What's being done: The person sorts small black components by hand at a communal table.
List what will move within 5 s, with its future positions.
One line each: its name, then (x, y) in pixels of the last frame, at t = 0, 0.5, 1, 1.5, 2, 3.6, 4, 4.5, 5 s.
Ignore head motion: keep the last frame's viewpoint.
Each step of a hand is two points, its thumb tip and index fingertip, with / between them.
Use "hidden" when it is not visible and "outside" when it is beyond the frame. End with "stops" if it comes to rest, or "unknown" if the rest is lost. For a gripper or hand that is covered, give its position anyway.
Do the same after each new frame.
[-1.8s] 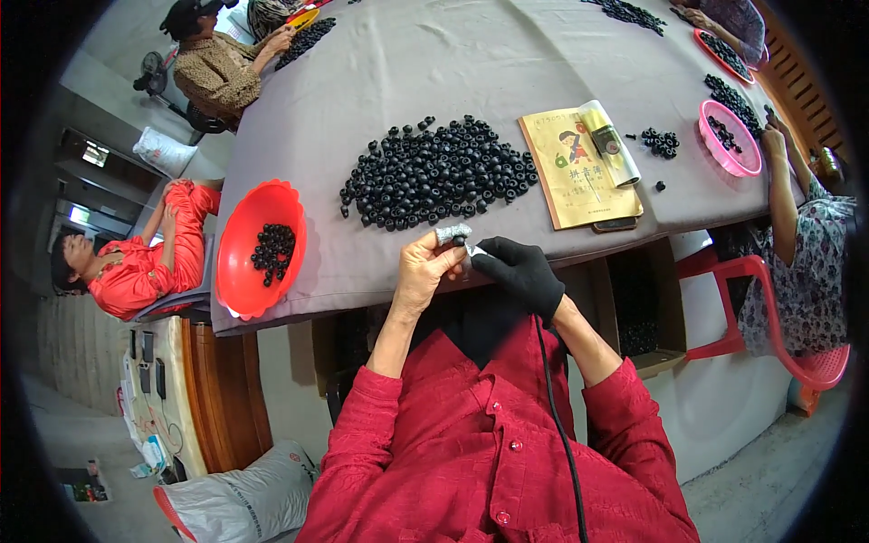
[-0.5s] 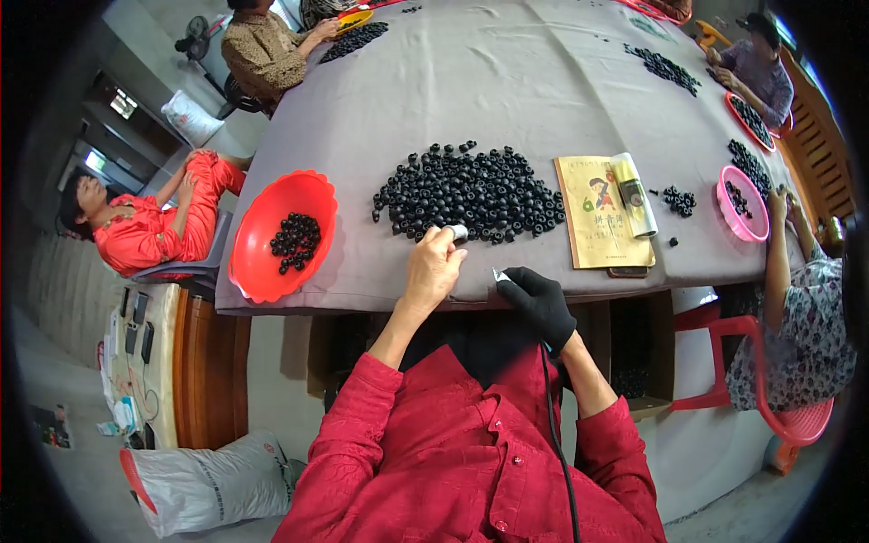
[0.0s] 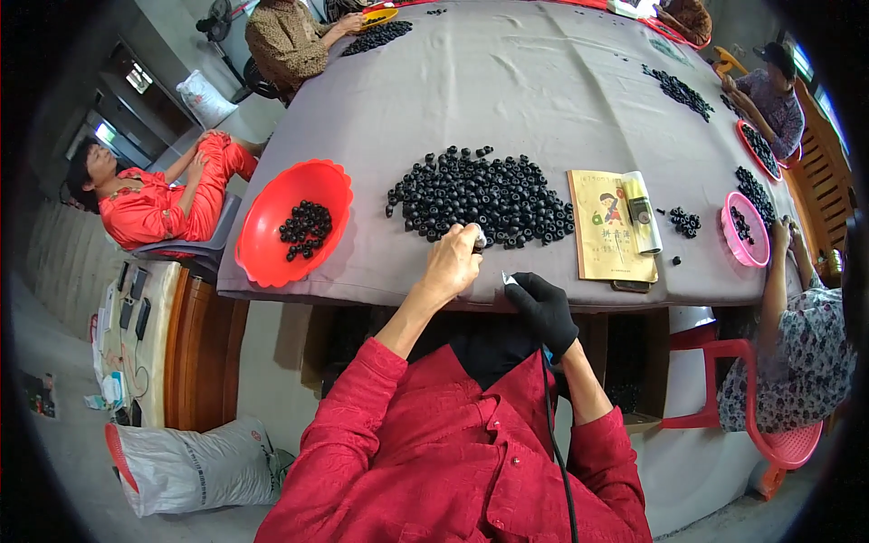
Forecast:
small black ring component: (478, 250) (485, 256) (493, 262) (504, 269) (503, 266) (496, 269) stops
left hand: (477, 256)/(474, 241) (480, 251)/(480, 246) (496, 267)/(496, 261) (504, 273)/(509, 270) (503, 270)/(509, 261) (497, 271)/(505, 269) stops

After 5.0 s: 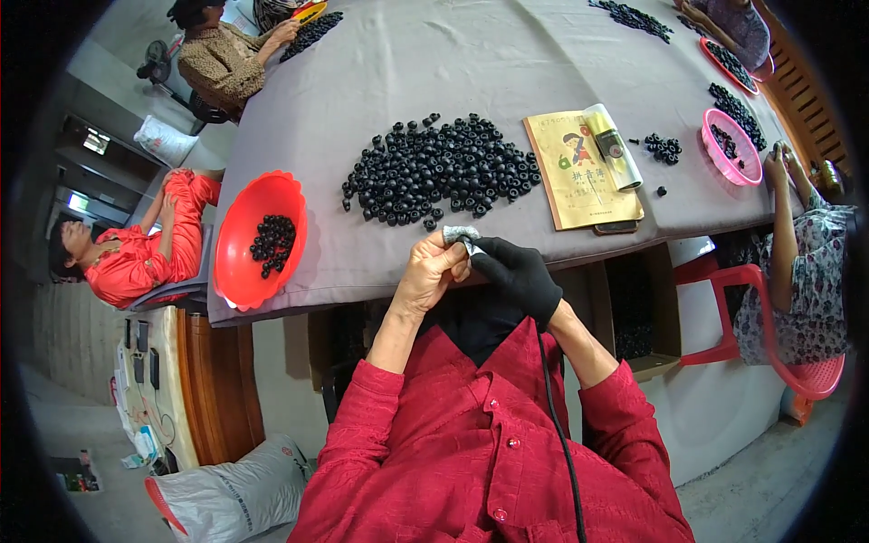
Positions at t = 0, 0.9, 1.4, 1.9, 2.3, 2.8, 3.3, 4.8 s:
small black ring component: (463, 242) (426, 244) hidden hidden hidden hidden hidden hidden
small black ring component: (429, 224) (429, 224) (429, 224) (431, 223) (441, 226) (463, 234) (469, 239) (465, 242)
left hand: (464, 242)/(473, 237) (421, 251)/(425, 238) (343, 231)/(338, 231) (436, 233)/(432, 217) (457, 231)/(456, 228) (463, 238)/(468, 228) (467, 241)/(475, 235) (462, 242)/(471, 240)

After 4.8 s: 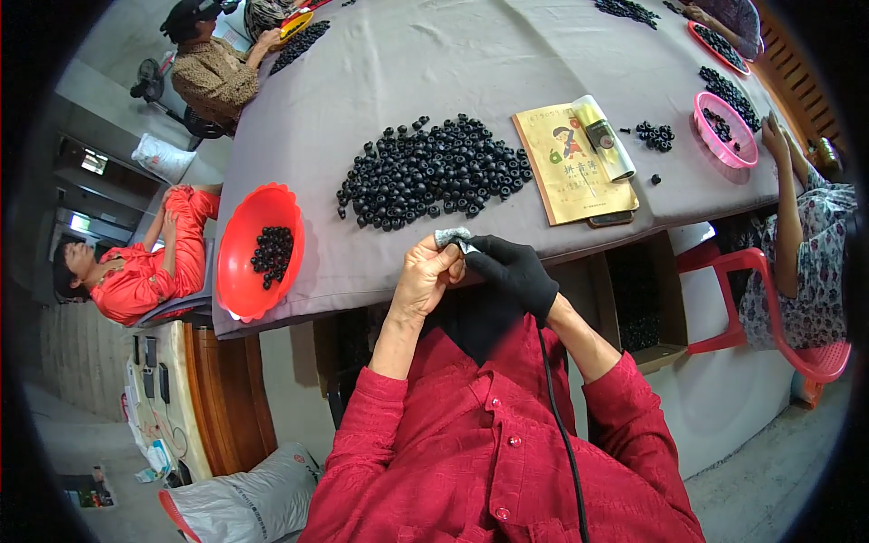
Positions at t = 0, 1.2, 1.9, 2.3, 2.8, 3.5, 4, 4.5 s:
small black ring component: (458, 243) (456, 245) (455, 246) (459, 247) (412, 250) hidden hidden hidden
left hand: (456, 243)/(465, 240) (456, 244)/(466, 238) (457, 246)/(467, 240) (460, 249)/(469, 242) (412, 253)/(414, 240) (422, 229)/(418, 215) (441, 212)/(435, 203) (460, 232)/(464, 225)

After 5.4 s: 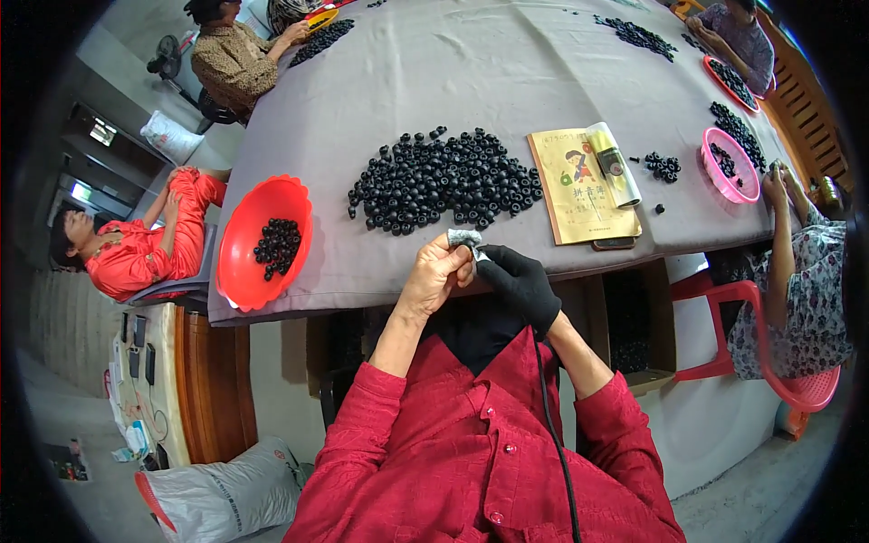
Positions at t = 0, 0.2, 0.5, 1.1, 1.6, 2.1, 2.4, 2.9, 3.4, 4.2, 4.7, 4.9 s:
left hand: (468, 246)/(477, 240) (468, 247)/(477, 242) (468, 248)/(477, 243) (468, 248)/(477, 247) (469, 250)/(478, 248) (466, 250)/(474, 244) (462, 249)/(471, 242) (463, 252)/(473, 246) (468, 252)/(477, 249) (261, 244)/(255, 241) (401, 239)/(391, 235) (414, 232)/(401, 227)

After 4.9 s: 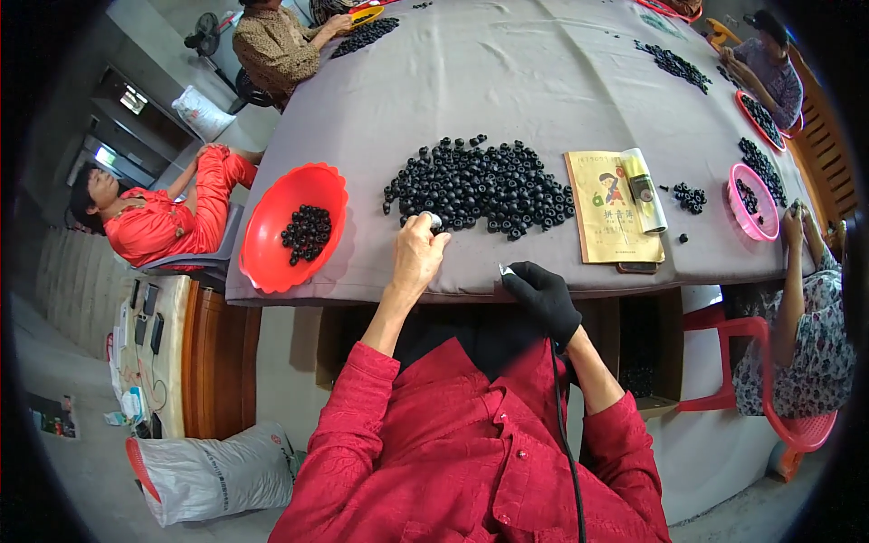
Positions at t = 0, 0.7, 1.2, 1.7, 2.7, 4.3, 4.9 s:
small black ring component: (437, 231) (450, 242) (475, 250) (506, 257) (504, 262) (499, 260) (495, 260)
left hand: (445, 235)/(433, 229) (448, 249)/(446, 239) (475, 257)/(470, 245) (504, 262)/(510, 251) (504, 263)/(510, 262) (497, 259)/(506, 257) (497, 261)/(506, 261)

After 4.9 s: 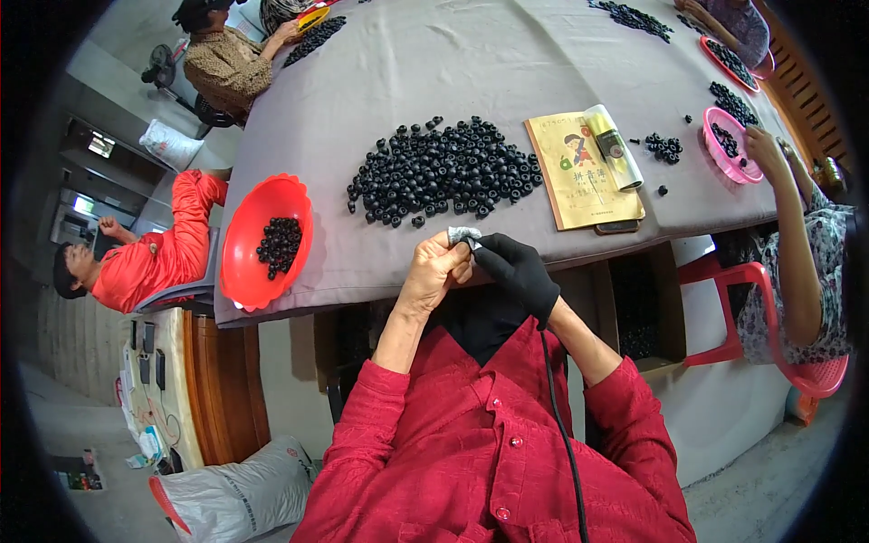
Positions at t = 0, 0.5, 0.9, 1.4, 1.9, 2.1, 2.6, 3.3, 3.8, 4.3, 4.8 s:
small metal blade: (474, 244) (475, 240) (474, 249) (475, 247) (481, 247) (483, 248) (480, 248) (484, 239) (487, 233) (490, 234) (482, 238)
small black ring component: (466, 242) (467, 240) (465, 241) (466, 241) (446, 248) (361, 241) hidden hidden hidden hidden hidden
small black ring component: (418, 221) (418, 221) (418, 221) (418, 221) (418, 221) (418, 221) (418, 221) (431, 227) (478, 235) stops
left hand: (468, 242)/(477, 241) (470, 243)/(479, 236) (462, 241)/(471, 233) (463, 244)/(474, 236) (447, 249)/(453, 243) (361, 244)/(360, 234) (365, 236)/(362, 225) (434, 234)/(426, 228) (478, 237)/(483, 234) (478, 239)/(481, 233) (474, 236)/(480, 227)

